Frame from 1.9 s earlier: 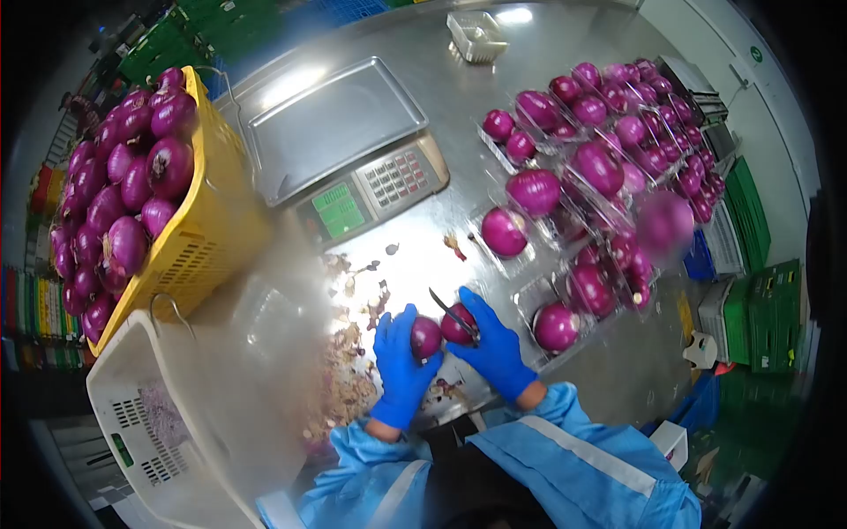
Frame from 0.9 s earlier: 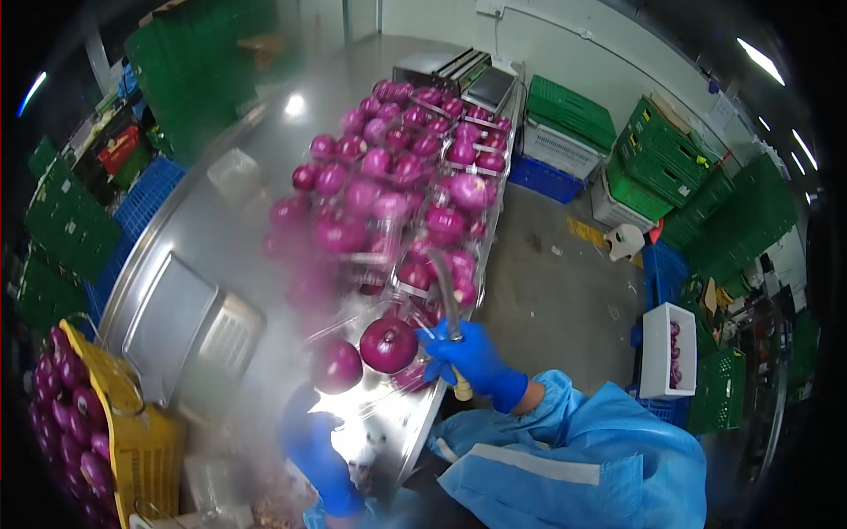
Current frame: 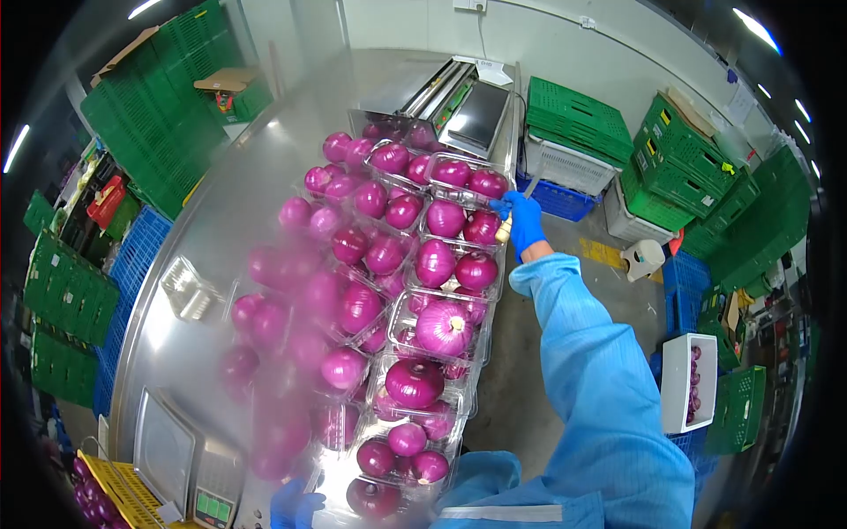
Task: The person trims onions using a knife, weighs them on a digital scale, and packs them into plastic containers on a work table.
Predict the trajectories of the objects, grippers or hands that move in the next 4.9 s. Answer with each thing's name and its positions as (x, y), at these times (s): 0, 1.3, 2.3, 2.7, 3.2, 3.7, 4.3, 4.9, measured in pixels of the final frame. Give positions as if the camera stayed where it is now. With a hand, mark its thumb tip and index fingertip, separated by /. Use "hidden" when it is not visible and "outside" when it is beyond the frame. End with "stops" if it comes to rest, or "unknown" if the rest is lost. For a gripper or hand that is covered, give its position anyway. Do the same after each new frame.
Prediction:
curved knife: (519, 206) (439, 450) outside outside outside hidden outside outside
left hand: (305, 503)/(301, 487) outside outside unknown
right hand: (507, 192)/(505, 196) (428, 462)/(414, 450) outside outside outside unknown

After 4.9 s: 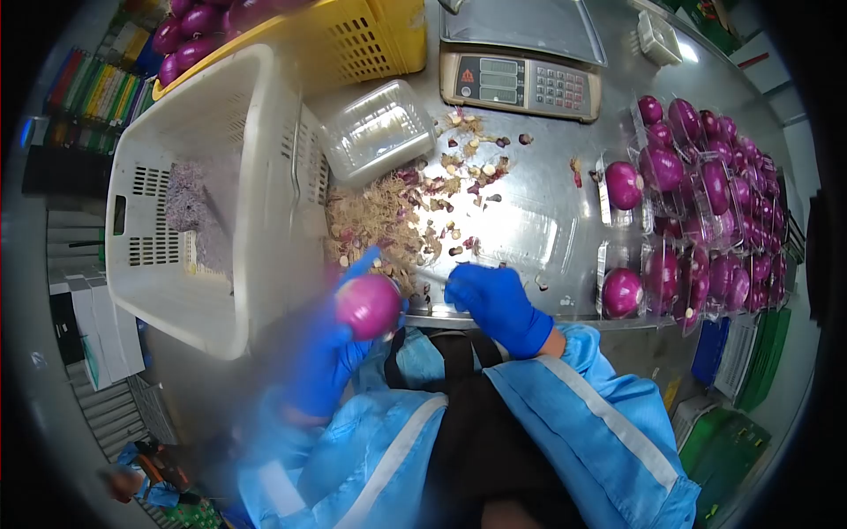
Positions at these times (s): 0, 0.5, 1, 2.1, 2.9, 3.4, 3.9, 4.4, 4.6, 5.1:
curved knife: (434, 280) (412, 311) (426, 274) (575, 12) (517, 135) (492, 197) (408, 73) (565, 18) (477, 153) outside
small red onion: (368, 305) (388, 307) (400, 290) (547, 34) stops
grey cloth: (199, 216) (199, 216) (199, 216) (245, 206) (172, 253) (173, 225) hidden (508, 83) (471, 184) (480, 255)
left hand: (344, 323)/(365, 268) (335, 298)/(404, 283) (356, 281)/(414, 264) (222, 238)/(215, 240) (85, 243)/(89, 235) (85, 228)/(86, 216) unknown
right hand: (445, 292)/(454, 293) (434, 326)/(455, 293) (423, 319)/(412, 240) (568, 32)/(582, 19) (504, 161)/(494, 144) (491, 230)/(481, 208) (362, 204)/(378, 81) (533, 88)/(500, 82) (462, 232)/(427, 218) (472, 240)/(434, 158)

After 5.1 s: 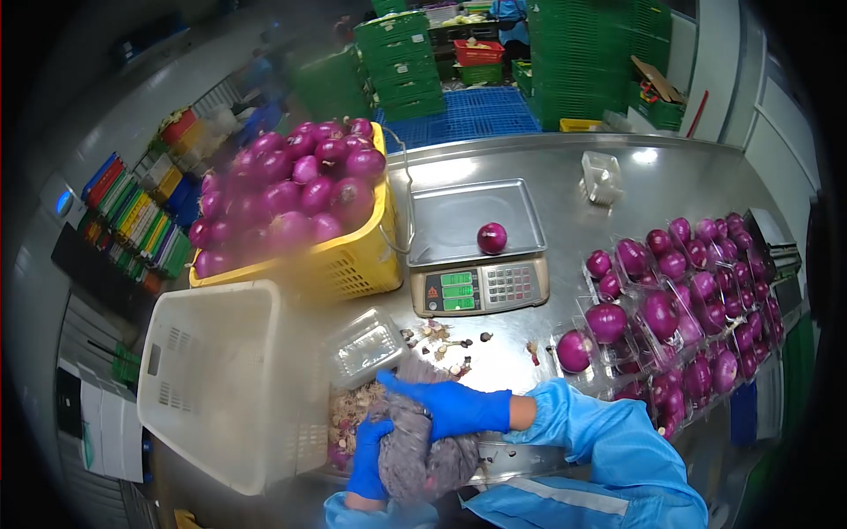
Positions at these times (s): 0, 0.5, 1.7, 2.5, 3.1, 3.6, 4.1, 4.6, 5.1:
curved knife: (550, 191) (620, 64) (459, 396) (405, 450) (413, 445) (380, 480) (420, 450) (483, 396) (522, 332)
red onion: hidden hidden hidden (394, 449) (343, 480) (366, 466) (363, 460) (450, 278) (459, 239)
grey cloth: (421, 443) (544, 29) hidden hidden hidden hidden hidden hidden hidden
left hand: (387, 424)/(396, 405) (389, 471)/(396, 453) (339, 163)/(330, 127) (392, 464)/(384, 424) (343, 492)/(337, 457) (361, 467)/(372, 453) (343, 463)/(357, 447) (467, 285)/(439, 255) (479, 249)/(450, 221)
right hand: (413, 434)/(383, 386) (597, 57)/(602, 53) (458, 417)/(452, 401) (428, 459)/(439, 441) (434, 458)/(438, 453) (398, 484)/(415, 462) (428, 458)/(437, 453) (472, 415)/(469, 414) (510, 347)/(506, 350)

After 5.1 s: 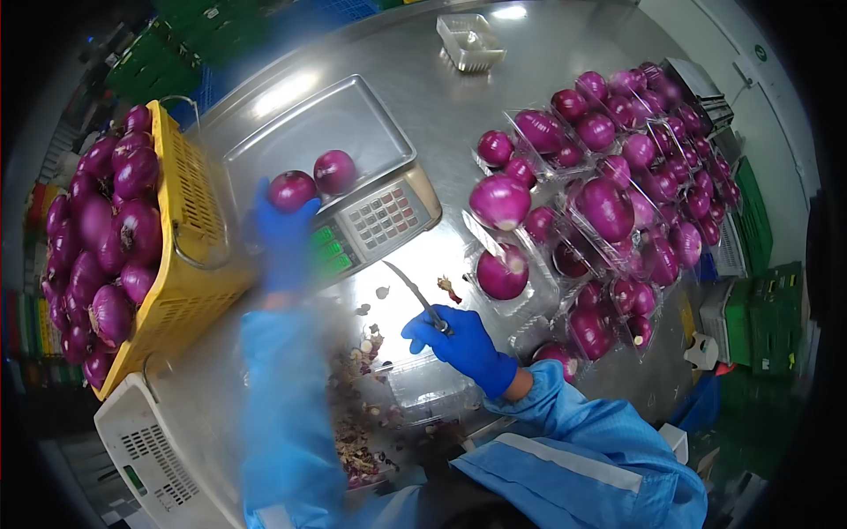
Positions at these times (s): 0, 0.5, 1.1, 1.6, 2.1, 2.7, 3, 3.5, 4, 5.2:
curved knife: (421, 299) (449, 230) (326, 148) (391, 257) (482, 400) (526, 391) (707, 347) (725, 244) (722, 247) (724, 266)
clear plastic container: (430, 386) (430, 386) (430, 386) (430, 386) (430, 386) (453, 415) (629, 337) (705, 218) (700, 218) hidden
small red onion: (335, 172) (335, 172) (333, 169) (379, 252) (456, 389) (471, 406) (647, 335) (710, 230) (706, 232) hidden
red onion: (292, 193) (291, 190) (291, 190) (319, 286) (416, 404) (430, 424) (605, 334) (698, 203) (695, 203) hidden
left hand: (320, 199)/(269, 178) (294, 212)/(247, 189) (298, 199)/(249, 167) (348, 302)/(293, 259) (419, 431)/(399, 404) (404, 443)/(399, 422) (521, 438)/(513, 400) (465, 377)/(460, 353) (441, 261)/(420, 249) (369, 233)/(324, 192)
right hand: (413, 329)/(410, 329) (424, 265)/(417, 264) (322, 184)/(351, 119) (360, 282)/(387, 210) (468, 412)/(480, 375) (509, 430)/(508, 411) (682, 363)/(678, 357) (728, 235)/(729, 234) (734, 226)/(728, 228) (693, 279)/(692, 268)

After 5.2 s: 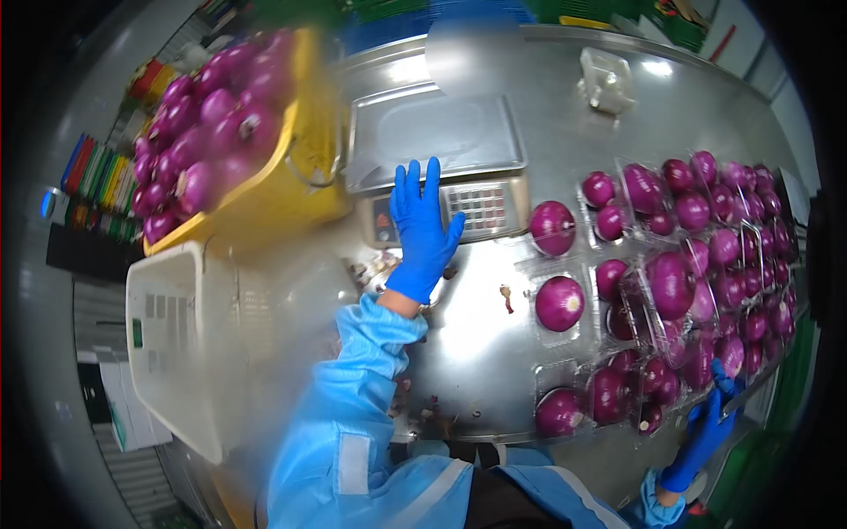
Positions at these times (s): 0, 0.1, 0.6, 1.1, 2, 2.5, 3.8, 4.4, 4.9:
curved knife: (748, 390) (723, 387) (380, 387) (200, 341) (117, 333) (158, 342) (192, 311) (189, 309) (184, 307)
white plastic basket: (199, 346) (199, 346) (199, 346) (199, 360) (146, 374) (185, 370) (244, 371) (243, 356) (272, 361)
left hand: (459, 214)/(435, 163) (431, 248)/(402, 199) (174, 453)/(142, 452) (179, 415)/(183, 404) (142, 421)/(145, 413) (198, 425)/(205, 418) (265, 382)/(265, 384) (274, 379)/(277, 378) (310, 415)/(313, 414)
right hand: (717, 388)/(722, 378) (675, 401)/(684, 384) (378, 430)/(370, 405) (203, 373)/(216, 353) (122, 354)/(128, 341) (160, 357)/(167, 353) (194, 324)/(198, 322) stops

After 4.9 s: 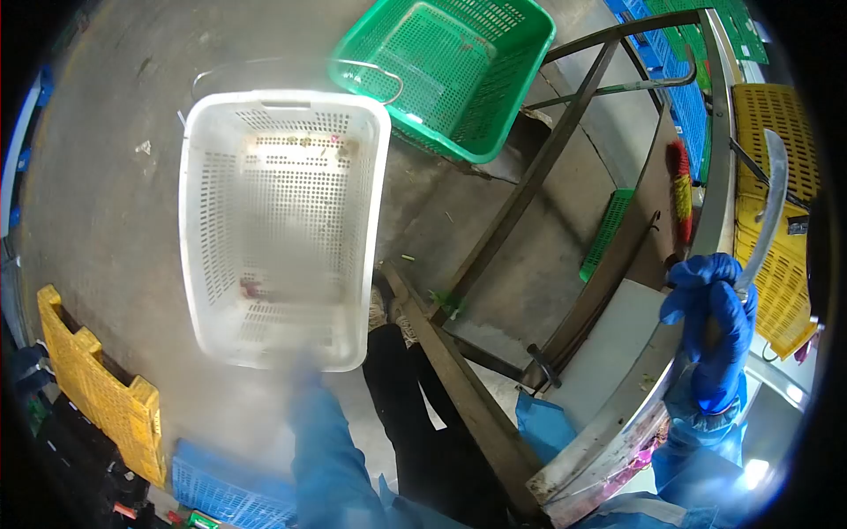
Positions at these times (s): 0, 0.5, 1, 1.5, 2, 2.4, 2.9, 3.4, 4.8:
curved knife: (768, 222) (765, 265) (776, 232) (711, 148) (576, 138) (681, 416) (680, 479) (749, 431) (782, 354)
white plastic basket: (282, 227) (299, 305) (310, 225) (320, 196) (348, 152) (348, 152) hidden hidden hidden
yellow basket of onions: (774, 218) (774, 218) (774, 218) (774, 218) (774, 218) (774, 218) (774, 218) (775, 206) (779, 238)
left hand: (305, 355)/(304, 350) (309, 420)/(308, 418) (287, 362)/(277, 349) (310, 311)/(298, 301) (302, 320)/(304, 324) (222, 362)/(226, 338) unknown
right hand: (723, 283)/(695, 271) (743, 280)/(720, 259) (741, 280)/(714, 268) (669, 261)/(650, 244) (564, 235)/(547, 241) (702, 470)/(695, 452) (673, 492)/(674, 482) (745, 434)/(749, 423) (790, 353)/(784, 340)

